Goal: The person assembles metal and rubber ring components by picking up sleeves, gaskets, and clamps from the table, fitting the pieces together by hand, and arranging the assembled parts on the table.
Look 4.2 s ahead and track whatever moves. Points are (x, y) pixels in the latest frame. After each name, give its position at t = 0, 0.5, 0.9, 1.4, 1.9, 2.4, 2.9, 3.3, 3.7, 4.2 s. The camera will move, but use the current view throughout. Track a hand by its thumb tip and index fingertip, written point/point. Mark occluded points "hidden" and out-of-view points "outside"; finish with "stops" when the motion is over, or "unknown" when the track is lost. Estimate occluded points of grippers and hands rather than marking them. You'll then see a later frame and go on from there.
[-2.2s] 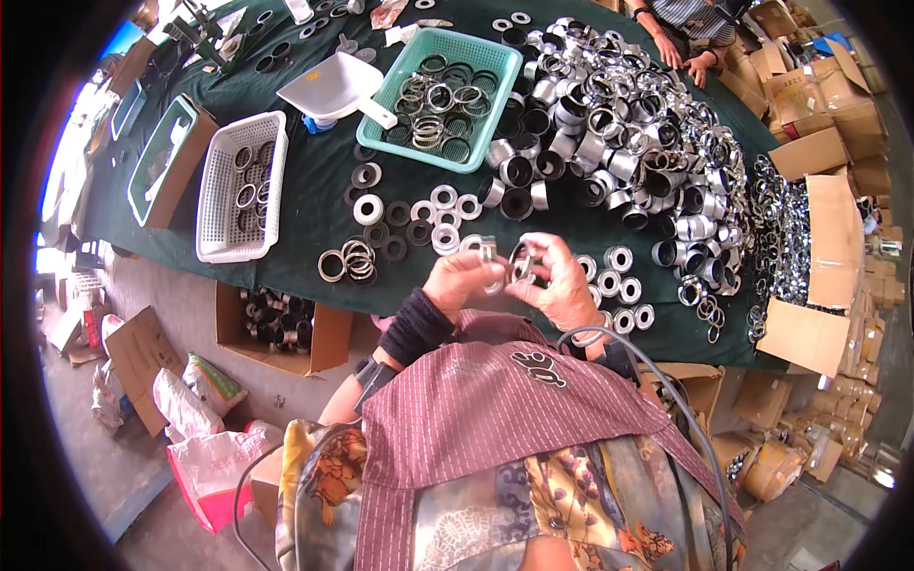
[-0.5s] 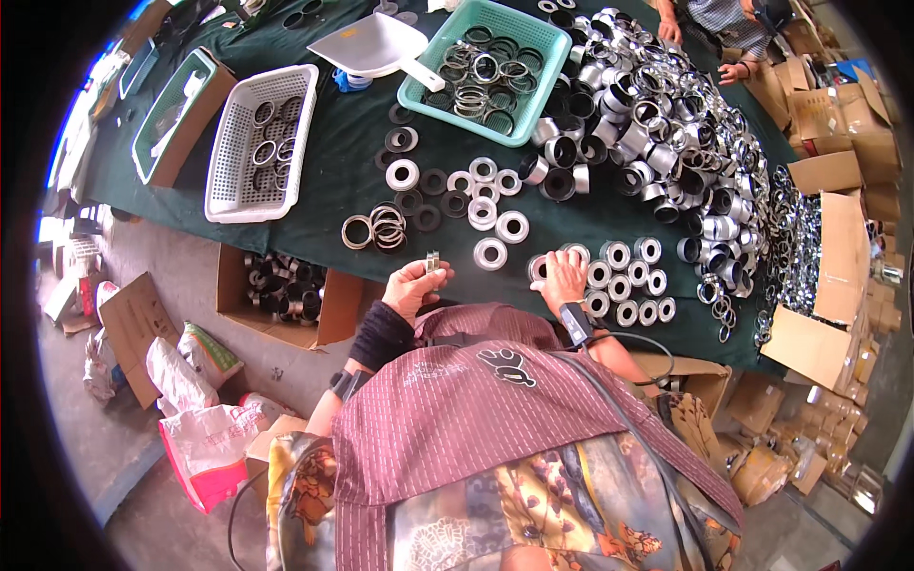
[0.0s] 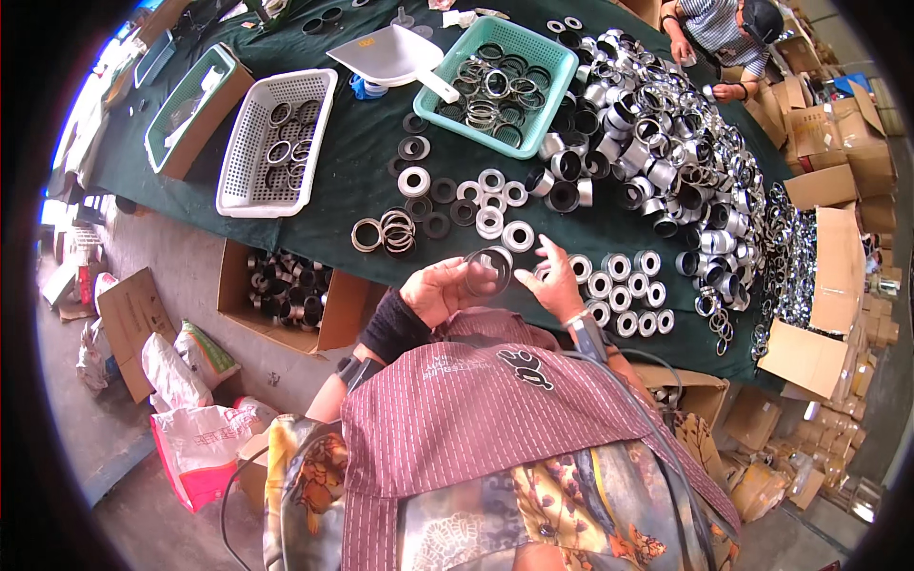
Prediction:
thin metal clamp ring: (486, 273) (474, 260) (463, 257) (450, 253) (438, 249) (426, 245) (450, 251) hidden hidden hidden
silver metal sleeve: (500, 257) (498, 263) (499, 274) (487, 279) (495, 264) (495, 264) (495, 264) (494, 265) (500, 268) (500, 270)
silver metal sleeve: (517, 236) (517, 236) (517, 236) (517, 236) (515, 237) (522, 244) (524, 246) (544, 250) stops
left hand: (464, 266)/(477, 270) (481, 280)/(489, 272) (486, 306)/(489, 297) (479, 300)/(486, 292) (446, 279)/(445, 270) (442, 270)/(436, 268) (461, 277)/(442, 224) (487, 288)/(486, 243) (492, 286)/(496, 247) (495, 274)/(496, 251)
right hand: (528, 282)/(548, 247) (506, 282)/(518, 240) (495, 307)/(497, 260) (497, 303)/(492, 265) (517, 255)/(516, 220) (523, 263)/(529, 229) (527, 262)/(534, 234) (539, 266)/(558, 231) (541, 286)/(554, 261) (521, 294)/(527, 273)

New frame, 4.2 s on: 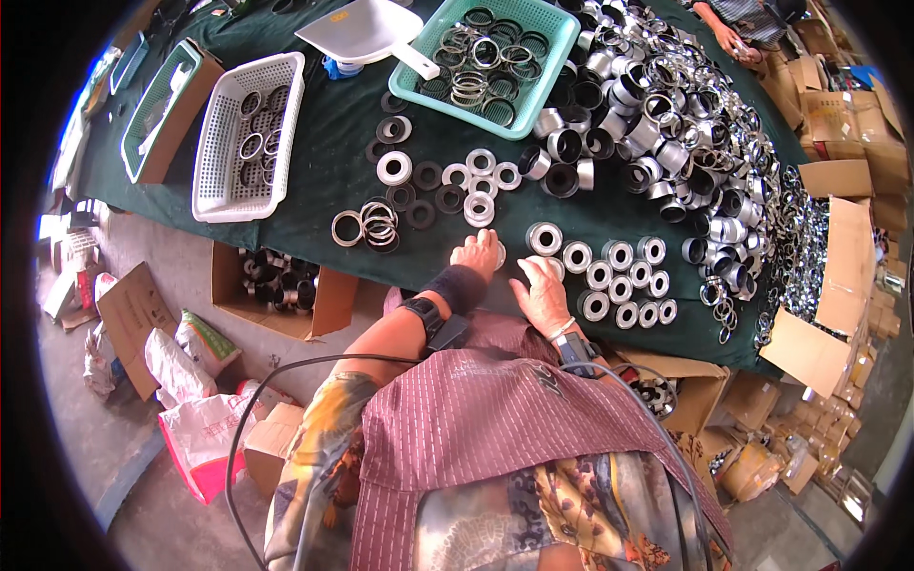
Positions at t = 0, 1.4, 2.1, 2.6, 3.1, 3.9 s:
silver metal sleeve: (577, 257) (577, 257) (577, 257) (577, 257) (577, 257) (556, 223)
silver metal sleeve: (600, 274) (600, 274) (600, 274) (600, 274) (594, 267) (591, 234)
silver metal sleeve: (620, 288) (620, 288) (620, 288) (620, 288) (615, 284) (627, 255)
silver metal sleeve: (596, 305) (596, 305) (597, 303) (585, 294) (578, 282) (568, 262)
left hand: (488, 260)/(489, 236) (387, 252)/(381, 246) (482, 285)/(512, 234) (515, 288)/(544, 236) (533, 290)/(556, 229) (516, 247)/(541, 228)
right hand: (515, 285)/(522, 263) (510, 295)/(513, 281) (587, 304)/(608, 284) (558, 298)/(598, 266) (558, 298)/(578, 273) (566, 268)/(583, 244)

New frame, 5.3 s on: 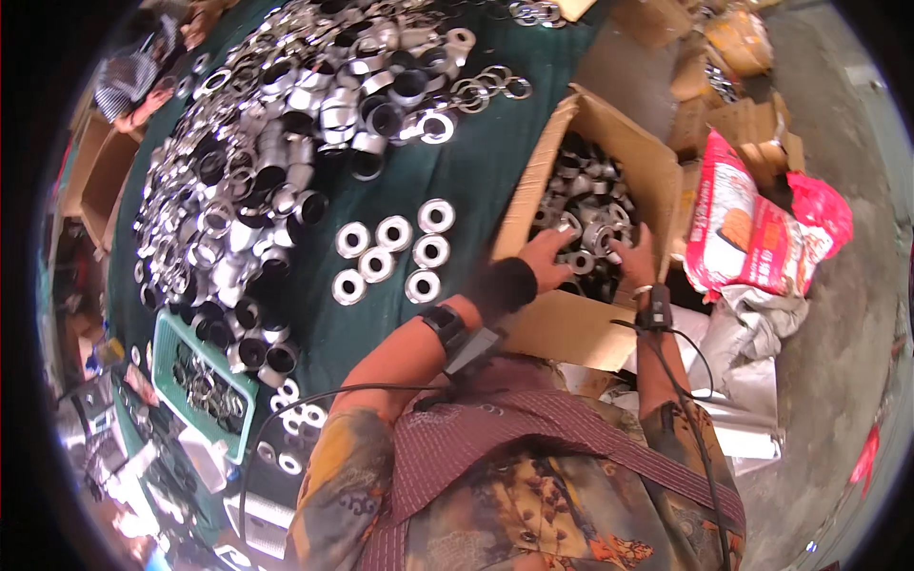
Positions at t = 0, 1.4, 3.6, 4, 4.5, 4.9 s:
silver metal sleeve: (348, 287) (369, 283) hidden hidden hidden hidden
left hand: (566, 269)/(564, 232) (378, 297)/(378, 243) (451, 291)/(449, 270) (392, 374)/(379, 358) (386, 400)/(362, 381) (378, 391)/(352, 382)
right hand: (613, 241)/(634, 222) (427, 268)/(411, 230) (582, 267)/(591, 249) (440, 311)/(426, 280) (442, 328)/(431, 288) (414, 265)/(411, 249)

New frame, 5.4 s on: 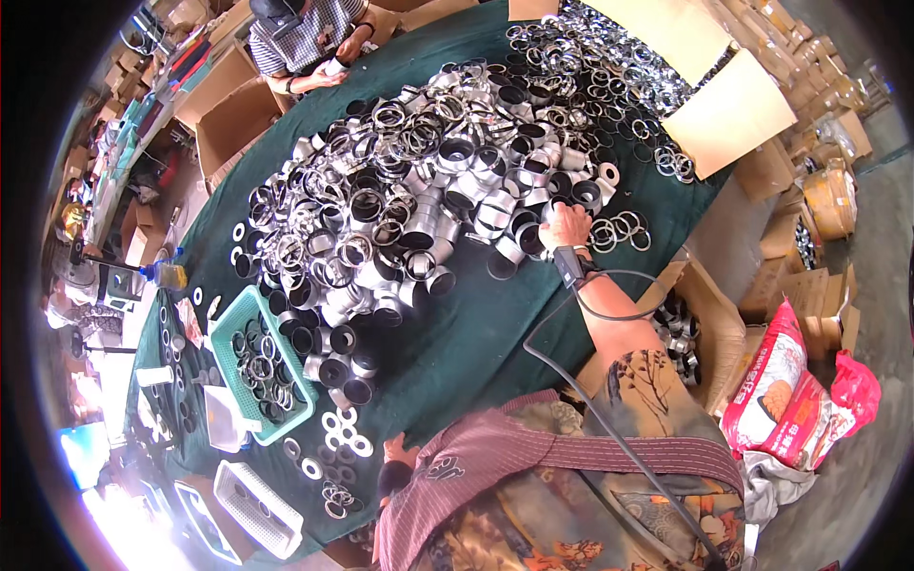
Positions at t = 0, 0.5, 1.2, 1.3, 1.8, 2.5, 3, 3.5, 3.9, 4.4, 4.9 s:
silver metal sleeve: (551, 236) (557, 215) (433, 343) (425, 360) (409, 390) (431, 394) (435, 413) (440, 386) (434, 385) (479, 362) (480, 377)
silver metal sleeve: hidden hidden (397, 369) (387, 386) (377, 426) (393, 435) (398, 457) (403, 428) (398, 419) (410, 416) (409, 428)
left hand: (419, 450)/(402, 434) (412, 443)/(399, 435) (388, 379)/(410, 337) (385, 401)/(405, 346) (410, 457)/(371, 388) (427, 459)/(369, 398) (377, 451)/(401, 401) (433, 461)/(384, 391) (399, 434)/(403, 391) (424, 428)/(400, 400) (422, 435)/(399, 413)
right hand: (546, 225)/(558, 215) (548, 222)/(559, 218) (428, 382)/(417, 358) (418, 402)/(406, 379) (422, 461)/(388, 430) (409, 450)/(396, 403) (427, 459)/(385, 430) (416, 433)/(412, 396) (429, 433)/(404, 391) (482, 388)/(477, 362) (513, 268)/(540, 256)

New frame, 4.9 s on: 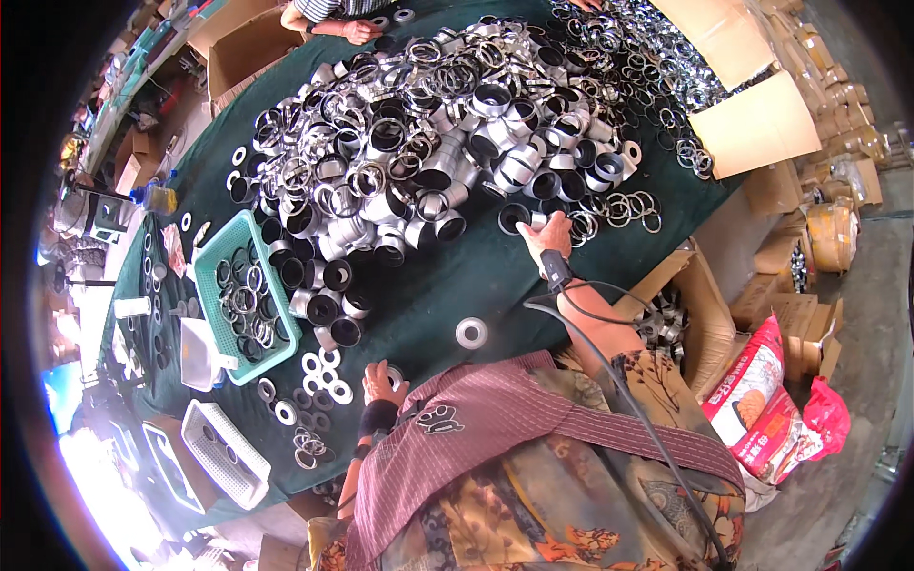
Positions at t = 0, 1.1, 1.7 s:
silver metal sleeve: (391, 377) (419, 313) (419, 362)
silver metal sleeve: (540, 223) (440, 354) (443, 366)
left hand: (404, 386)/(383, 360) (417, 326)/(419, 296) (433, 392)/(431, 326)
right hand: (524, 225)/(554, 218) (443, 341)/(430, 333) (443, 329)/(436, 325)

